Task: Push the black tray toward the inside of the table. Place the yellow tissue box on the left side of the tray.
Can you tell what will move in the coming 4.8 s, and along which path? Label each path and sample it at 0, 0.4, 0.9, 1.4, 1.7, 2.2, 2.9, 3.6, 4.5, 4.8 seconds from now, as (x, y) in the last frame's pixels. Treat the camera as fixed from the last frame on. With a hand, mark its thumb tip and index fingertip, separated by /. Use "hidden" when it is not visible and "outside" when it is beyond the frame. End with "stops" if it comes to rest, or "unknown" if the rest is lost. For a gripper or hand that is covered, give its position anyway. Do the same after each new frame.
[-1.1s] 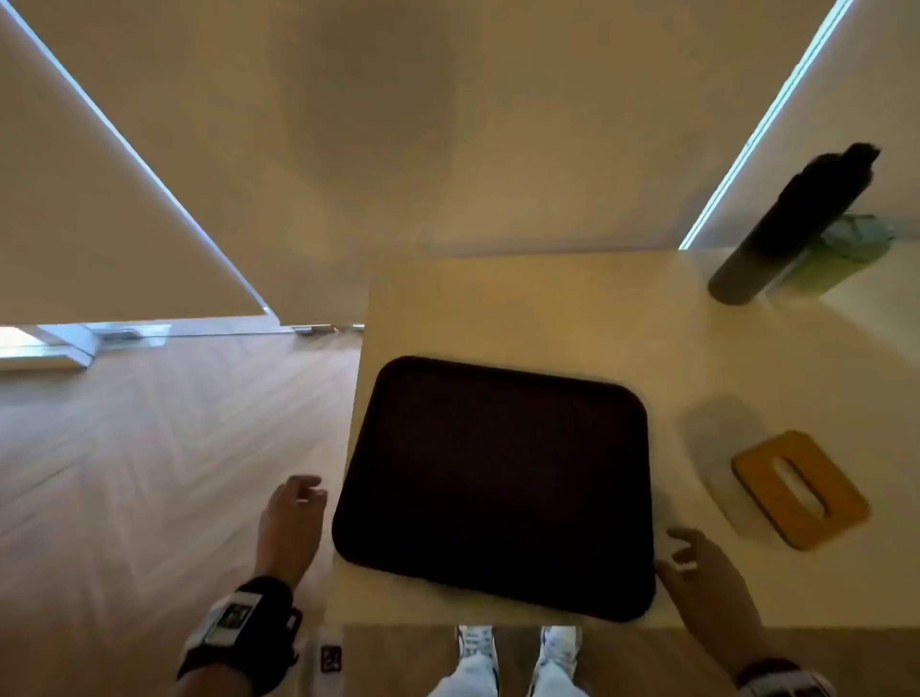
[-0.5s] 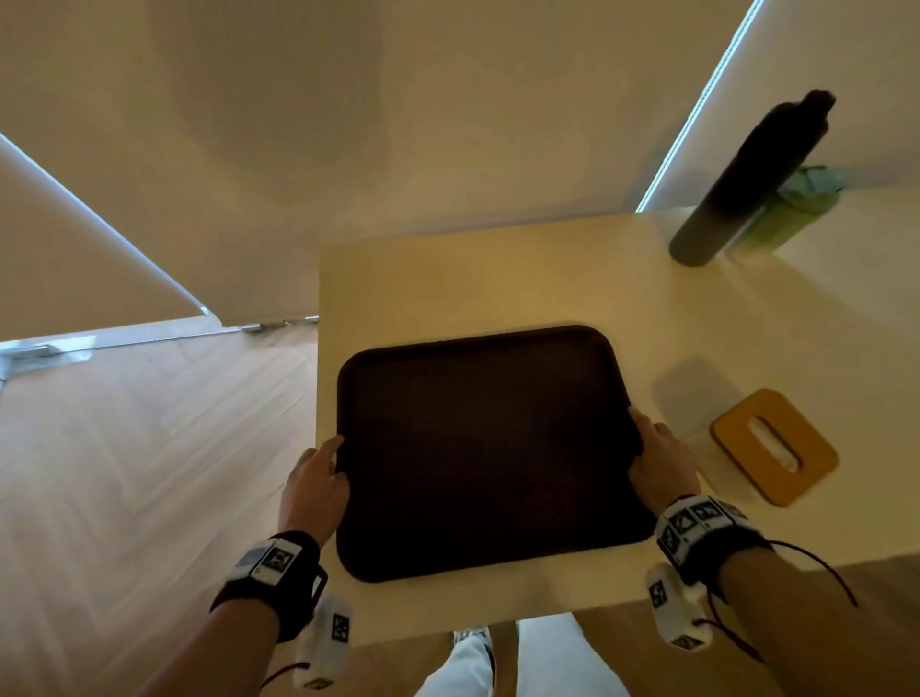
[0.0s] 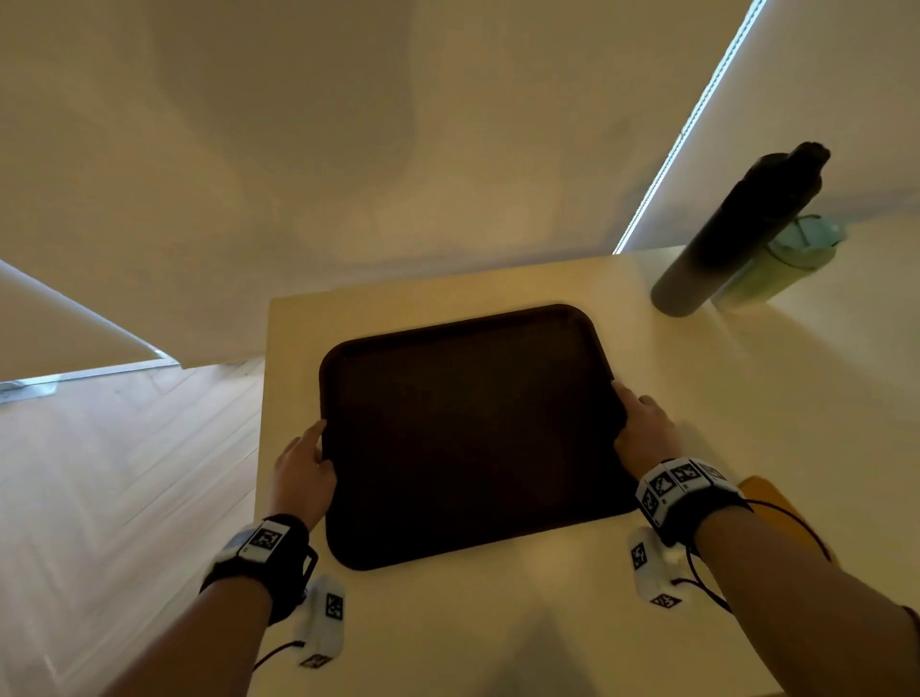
black tray: (471, 433) (499, 375) (508, 360) (509, 359) (514, 357) stops
yellow tissue box: (781, 520) (781, 520) (781, 520) (781, 520) (781, 520) (781, 520) (565, 454) (295, 328) (283, 309) (287, 302)
left hand: (323, 463)/(326, 419) (357, 396)/(359, 357) (371, 374)/(372, 340) (373, 373)/(373, 340) (386, 362)/(373, 330) (719, 522)/(701, 496) (512, 436)/(507, 419) (255, 323)/(268, 320) (260, 331)/(255, 338) (265, 330)/(266, 327)
right hand: (625, 431)/(614, 382) (643, 376)/(632, 333) (652, 366)/(642, 322) (652, 365)/(645, 321) (647, 354)/(661, 319) (819, 531)/(805, 523) (608, 438)/(605, 425) (332, 311)/(342, 312) (329, 286)/(332, 270) (334, 291)/(335, 279)

